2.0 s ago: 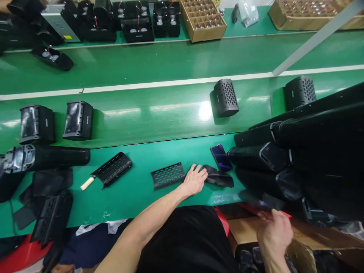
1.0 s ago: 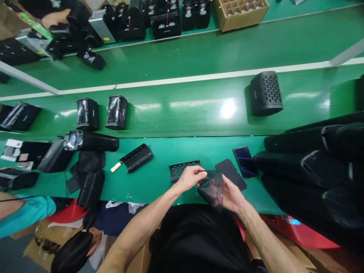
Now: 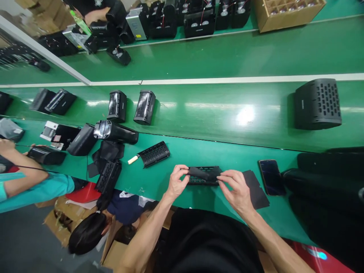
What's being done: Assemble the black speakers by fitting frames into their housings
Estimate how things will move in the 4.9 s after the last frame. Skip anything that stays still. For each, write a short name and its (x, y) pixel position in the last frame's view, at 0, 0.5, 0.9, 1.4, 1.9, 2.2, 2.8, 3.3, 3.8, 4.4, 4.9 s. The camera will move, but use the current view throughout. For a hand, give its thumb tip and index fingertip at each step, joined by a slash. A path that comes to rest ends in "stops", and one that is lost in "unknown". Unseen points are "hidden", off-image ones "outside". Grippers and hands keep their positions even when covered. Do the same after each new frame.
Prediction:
black perforated grille frame: (204, 177) (202, 176) (208, 185) (212, 187) (212, 187) (213, 187) (212, 188) (212, 185) (211, 185) (213, 183) (209, 183)
black mesh sheet: (204, 174) (203, 176) (209, 185) (211, 187) (211, 187) (212, 188) (212, 189) (212, 186) (211, 186) (213, 184) (210, 182)
left hand: (188, 175)/(190, 175) (187, 172)/(187, 168) (193, 178)/(189, 172) (192, 174)/(191, 172) (193, 175)/(191, 173) (193, 176)/(191, 171) (193, 179)/(192, 169) (193, 177)/(192, 167) (193, 176)/(192, 165) stops
right hand: (219, 180)/(216, 179) (217, 169)/(217, 165) (224, 176)/(224, 175) (228, 182)/(228, 179) (229, 181)/(229, 179) (230, 181)/(229, 178) (233, 182)/(232, 178) (230, 184)/(232, 175) (232, 185)/(231, 179) (232, 182)/(234, 183) (233, 181)/(233, 189)

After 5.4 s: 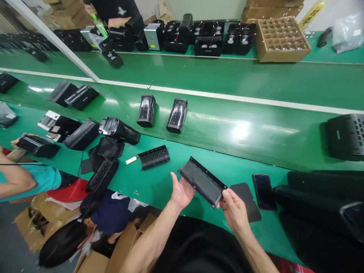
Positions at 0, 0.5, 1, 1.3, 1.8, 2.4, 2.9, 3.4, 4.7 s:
black perforated grille frame: (202, 181) (160, 165) (137, 182) (160, 194) (181, 207) (180, 207) (181, 204) (175, 195) (204, 213)
black speaker housing: (177, 115) (177, 115) (187, 119) (225, 167) (209, 203) (197, 200) (197, 197) (195, 187) (205, 208)
black mesh sheet: (202, 181) (174, 172) (169, 183) (181, 186) (198, 189) hidden hidden hidden hidden
left hand: (173, 170)/(193, 170) (154, 168)/(177, 163) (151, 175)/(171, 170) (162, 172)/(187, 169) (181, 173)/(209, 173) (185, 172)/(212, 168) (190, 170)/(212, 171) (186, 171)/(195, 168) (189, 188)/(191, 195)
right hand: (223, 189)/(222, 197) (188, 135)/(198, 133) (201, 125)/(201, 124) (251, 164)/(223, 155) (218, 197)/(230, 167) (206, 194)/(219, 166) (206, 194)/(219, 167) (208, 203)/(229, 180) (237, 205)/(233, 195)

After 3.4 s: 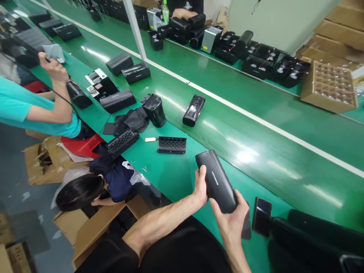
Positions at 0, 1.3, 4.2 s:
black perforated grille frame: (201, 178) (218, 204) (360, 166)
black speaker housing: (217, 180) (214, 203) (345, 166)
stack of black mesh sheets: (246, 225) (246, 225) (257, 208)
left hand: (201, 167)/(207, 169) (195, 183)/(193, 190) (272, 194)/(277, 190)
right hand: (216, 201)/(239, 190) (238, 215)/(232, 206) (249, 189)/(250, 197)

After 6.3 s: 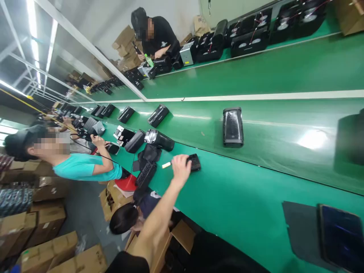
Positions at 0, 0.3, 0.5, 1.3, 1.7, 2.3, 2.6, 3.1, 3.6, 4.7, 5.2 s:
black perforated grille frame: (192, 163) (188, 165) (214, 181) (248, 204) (248, 204) (248, 204) (248, 210) (248, 215) (258, 225) (271, 234) (273, 238)
black mesh sheet: hidden outside (289, 265) (259, 226) (269, 235) (251, 233) (244, 213) (244, 215) (252, 224) (262, 232) (264, 237)
left hand: (192, 162)/(193, 159) (180, 157)/(181, 157) (206, 172)/(206, 172) (248, 221)/(245, 218) (252, 218)/(251, 216) (247, 213)/(246, 217) (234, 202)/(236, 200) (230, 190)/(227, 191) (235, 201)/(224, 202) (234, 210)/(230, 206) (235, 218)/(233, 209)

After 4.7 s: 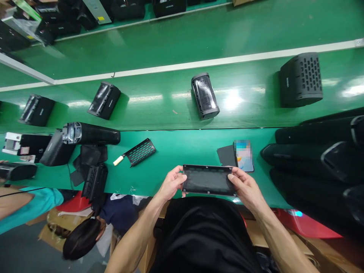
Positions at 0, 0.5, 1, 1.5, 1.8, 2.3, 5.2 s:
black perforated grille frame: (209, 180) (210, 183) (209, 180) (209, 180) (207, 181) (205, 182) (158, 188)
black speaker housing: (205, 96) (205, 96) (205, 96) (205, 96) (205, 96) (205, 96) (188, 176)
left hand: (188, 175)/(186, 174) (189, 181)/(188, 175) (189, 178)/(188, 175) (191, 177)/(189, 174) (188, 171)/(185, 177) (189, 174)/(184, 176) (166, 167)/(194, 155)
right hand: (228, 174)/(228, 171) (231, 176)/(229, 170) (229, 173)/(229, 169) (229, 172)/(228, 169) (230, 174)/(229, 169) (230, 175)/(226, 169) (196, 175)/(203, 142)

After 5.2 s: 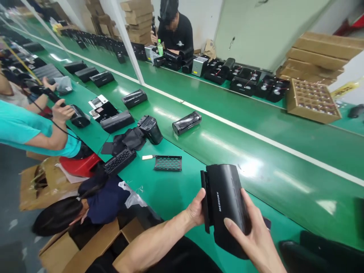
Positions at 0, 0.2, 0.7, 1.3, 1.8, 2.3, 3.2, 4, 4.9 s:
black perforated grille frame: (205, 201) (208, 201) (211, 203) (206, 192) (219, 228) (226, 225) (217, 268) (212, 246) (214, 245)
black speaker housing: (229, 209) (229, 207) (228, 208) (224, 196) (233, 222) (229, 212) (224, 251) (213, 250) (215, 249)
left hand: (203, 189)/(227, 194) (206, 191)/(229, 193) (211, 194)/(232, 199) (211, 187)/(219, 187) (206, 203)/(213, 178) (204, 195)/(209, 192) (197, 240)/(200, 211) (202, 213)/(197, 214) (202, 213)/(199, 213)
right hand: (227, 213)/(242, 189) (228, 213)/(242, 188) (227, 211)/(242, 191) (221, 222)/(256, 210) (243, 249)/(256, 230) (252, 238)/(265, 216) outside/(249, 250) (235, 247)/(229, 247) (236, 248)/(230, 251)

